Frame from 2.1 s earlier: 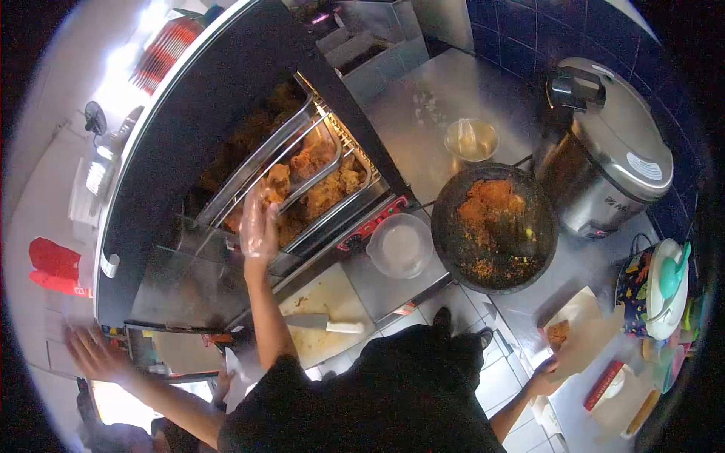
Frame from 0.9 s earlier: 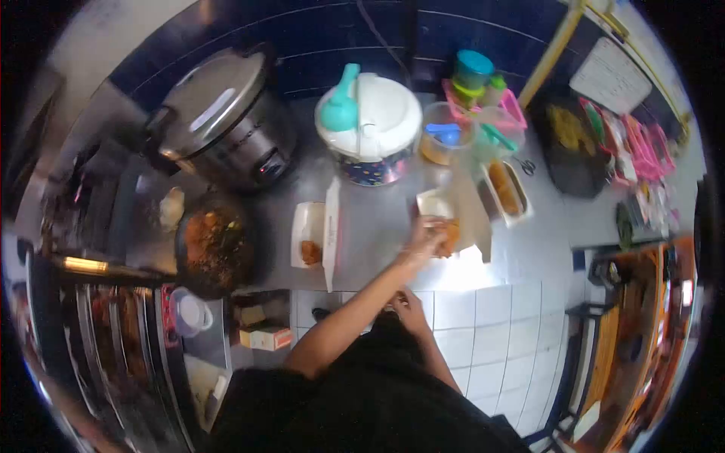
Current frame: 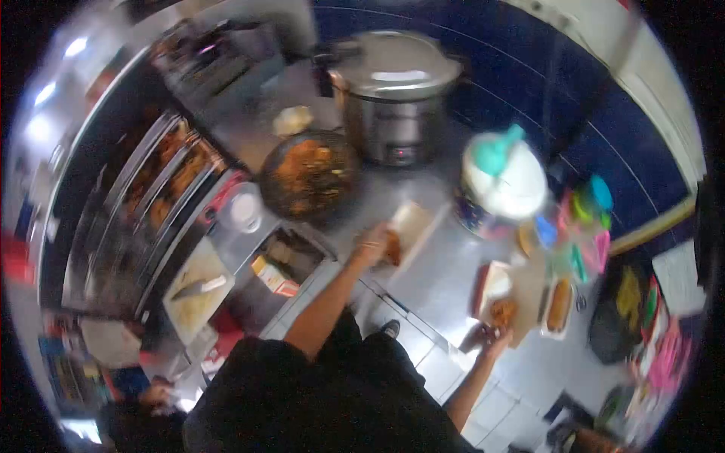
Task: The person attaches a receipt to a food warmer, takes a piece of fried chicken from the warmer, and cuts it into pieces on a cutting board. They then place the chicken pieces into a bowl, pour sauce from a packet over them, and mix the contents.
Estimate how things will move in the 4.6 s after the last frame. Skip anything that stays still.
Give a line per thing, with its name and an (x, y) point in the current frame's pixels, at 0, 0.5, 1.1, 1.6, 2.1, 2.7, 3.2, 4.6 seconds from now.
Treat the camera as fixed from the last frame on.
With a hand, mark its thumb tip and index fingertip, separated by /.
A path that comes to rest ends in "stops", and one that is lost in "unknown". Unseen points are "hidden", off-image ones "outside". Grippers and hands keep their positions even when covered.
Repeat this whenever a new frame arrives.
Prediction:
red and white takeout box: (404, 236) (450, 280) stops
clear plastic bowl: (242, 208) (242, 208) (242, 208) (242, 208) (242, 208) (242, 208) (242, 208) (270, 272)
sliding glass warmer door: (108, 260) (108, 260) (108, 260) (113, 254) (157, 184) (170, 173) stops
sliding glass warmer door: (102, 272) (102, 272) (102, 272) (102, 272) (102, 272) (121, 246) (126, 222) (139, 202)
left hand: (393, 232)/(393, 227) (349, 253)/(347, 232) (107, 312)/(105, 314) (91, 311)/(89, 316) (92, 310)/(93, 314) (106, 276)/(106, 279) (118, 247)/(118, 248) (254, 206)/(228, 208)
right hand: (506, 320)/(506, 317) (435, 306)/(442, 304) (221, 243)/(225, 246) (129, 216)/(134, 213) (170, 151)/(178, 149) (232, 236)/(237, 233) (258, 244)/(258, 232) (287, 289)/(288, 281)

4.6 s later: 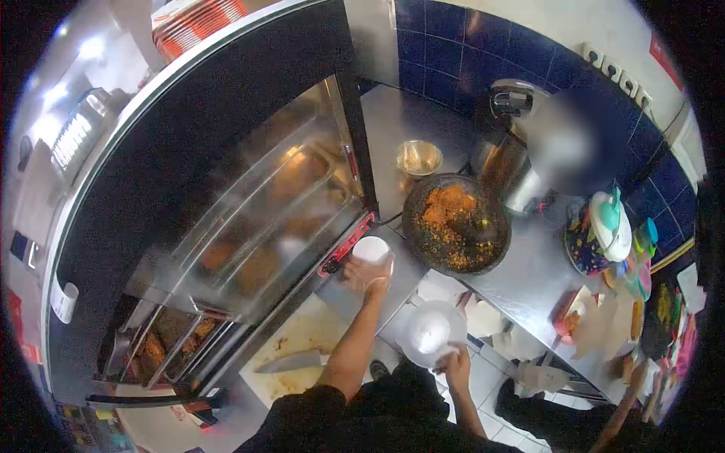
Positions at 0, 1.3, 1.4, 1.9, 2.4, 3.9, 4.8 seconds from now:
clear plastic bowl: (432, 334) (365, 276) (368, 284) stops
white digital kitchen scale: (370, 256) (374, 285) stops
left hand: (390, 255)/(348, 255) (320, 377)/(293, 359) (308, 390)/(284, 377) (283, 404)/(265, 398) (269, 414)/(252, 409) (108, 311)/(108, 313) (106, 328)/(103, 325)
right hand: (451, 350)/(450, 340) (400, 272)/(399, 276) (404, 275)/(402, 279) (377, 322)/(371, 305) (379, 322)/(371, 304) (426, 367)/(431, 354) (434, 364)/(436, 351)

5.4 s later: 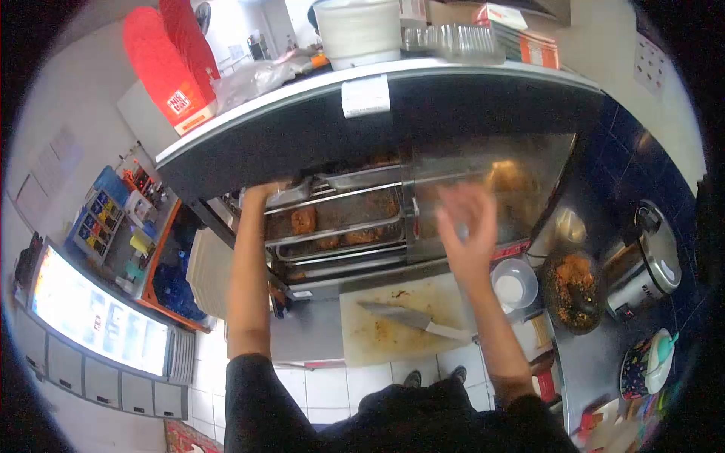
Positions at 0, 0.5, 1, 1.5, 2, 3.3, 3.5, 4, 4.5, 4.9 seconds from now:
white paper receipt: (365, 96) (363, 100) (367, 103) (374, 112) (377, 112) (375, 110) (376, 110) (371, 109) (369, 96) (369, 96)
handful of crispy fried chicken bits: hidden hidden hidden hidden hidden (308, 177) (305, 181) (292, 189) (239, 237) (317, 343)
right hand: (440, 213)/(461, 188) (375, 122)/(396, 86) (373, 129)/(372, 87) (377, 109)/(383, 74) (379, 106)/(381, 74) (382, 106)/(380, 71) (390, 108)/(387, 71) (381, 103)/(382, 81) (444, 90)/(451, 62) (477, 339)/(477, 335)

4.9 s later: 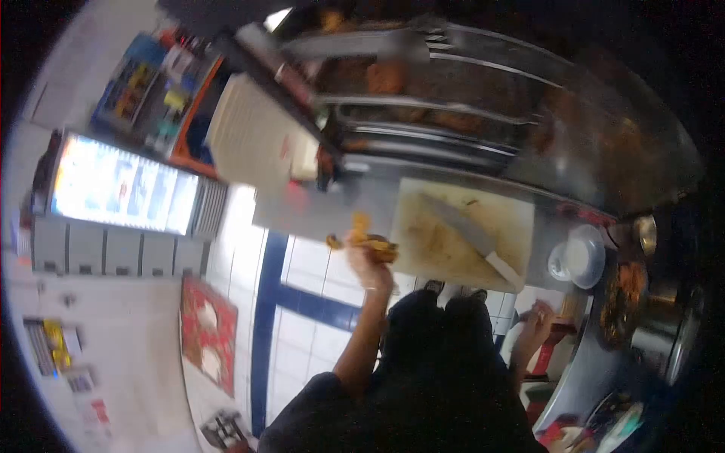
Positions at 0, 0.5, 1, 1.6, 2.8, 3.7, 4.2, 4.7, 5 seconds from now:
handful of crispy fried chicken bits: (364, 240) (454, 256) (596, 250) (591, 247) (589, 258) stops
left hand: (353, 236)/(358, 224) (441, 264)/(443, 250) (600, 263)/(606, 253) (610, 249)/(613, 237) (603, 248)/(602, 235) (597, 256)/(597, 240) (571, 238)/(575, 229) (531, 230)/(535, 224) (512, 191)/(513, 180)
right hand: (537, 304)/(538, 299) (529, 316)/(529, 309) (549, 373)/(549, 370) (549, 407)/(547, 404) (554, 401)/(553, 397) (555, 400)/(555, 396) (557, 395)/(558, 390) (558, 388)/(559, 383) (556, 378)/(555, 374)

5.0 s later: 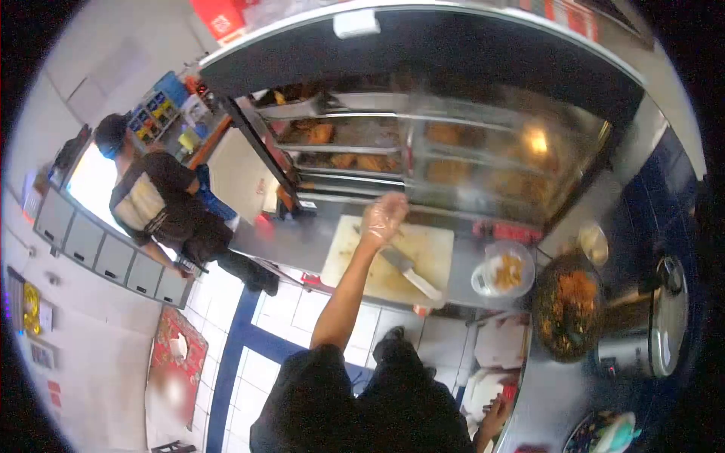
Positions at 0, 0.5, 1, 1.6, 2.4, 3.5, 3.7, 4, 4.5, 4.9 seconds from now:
left hand: (398, 203)/(400, 195) (283, 96)/(281, 95) (273, 107)/(274, 97) (305, 88)/(303, 70) (288, 85)/(285, 74) (315, 75)/(309, 64) (316, 76)/(310, 66) (319, 77)/(313, 67) (313, 85)/(312, 77) (313, 86)/(313, 79)
right hand: (499, 396)/(499, 393) (481, 356)/(482, 351) (455, 330)/(456, 327) (454, 326)/(453, 324) (453, 335)/(452, 333) (455, 339)/(455, 338) (459, 339)/(460, 335) (463, 330)/(464, 326) (456, 333)/(456, 331) (459, 337)/(458, 335)

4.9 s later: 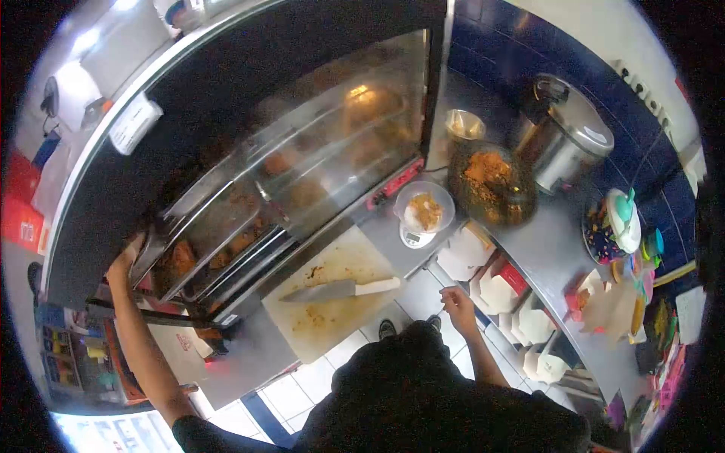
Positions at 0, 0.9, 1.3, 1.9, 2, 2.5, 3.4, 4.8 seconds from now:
small handful of crispy fried chicken bits: hidden hidden hidden hidden hidden hidden (407, 200) (342, 250)
left hand: (141, 219)/(135, 211) (149, 232)/(138, 217) (145, 235)/(134, 220) (138, 235)/(133, 225) (136, 235)/(131, 224) (142, 237)/(135, 230) (414, 210)/(411, 194) (332, 240)/(344, 231)
right hand: (446, 291)/(444, 290) (443, 287)/(441, 286) (445, 287)/(443, 286) (447, 287)/(445, 287) (447, 287)/(445, 286) (445, 287)/(443, 287) (478, 318)/(476, 315) (476, 318)/(472, 317)

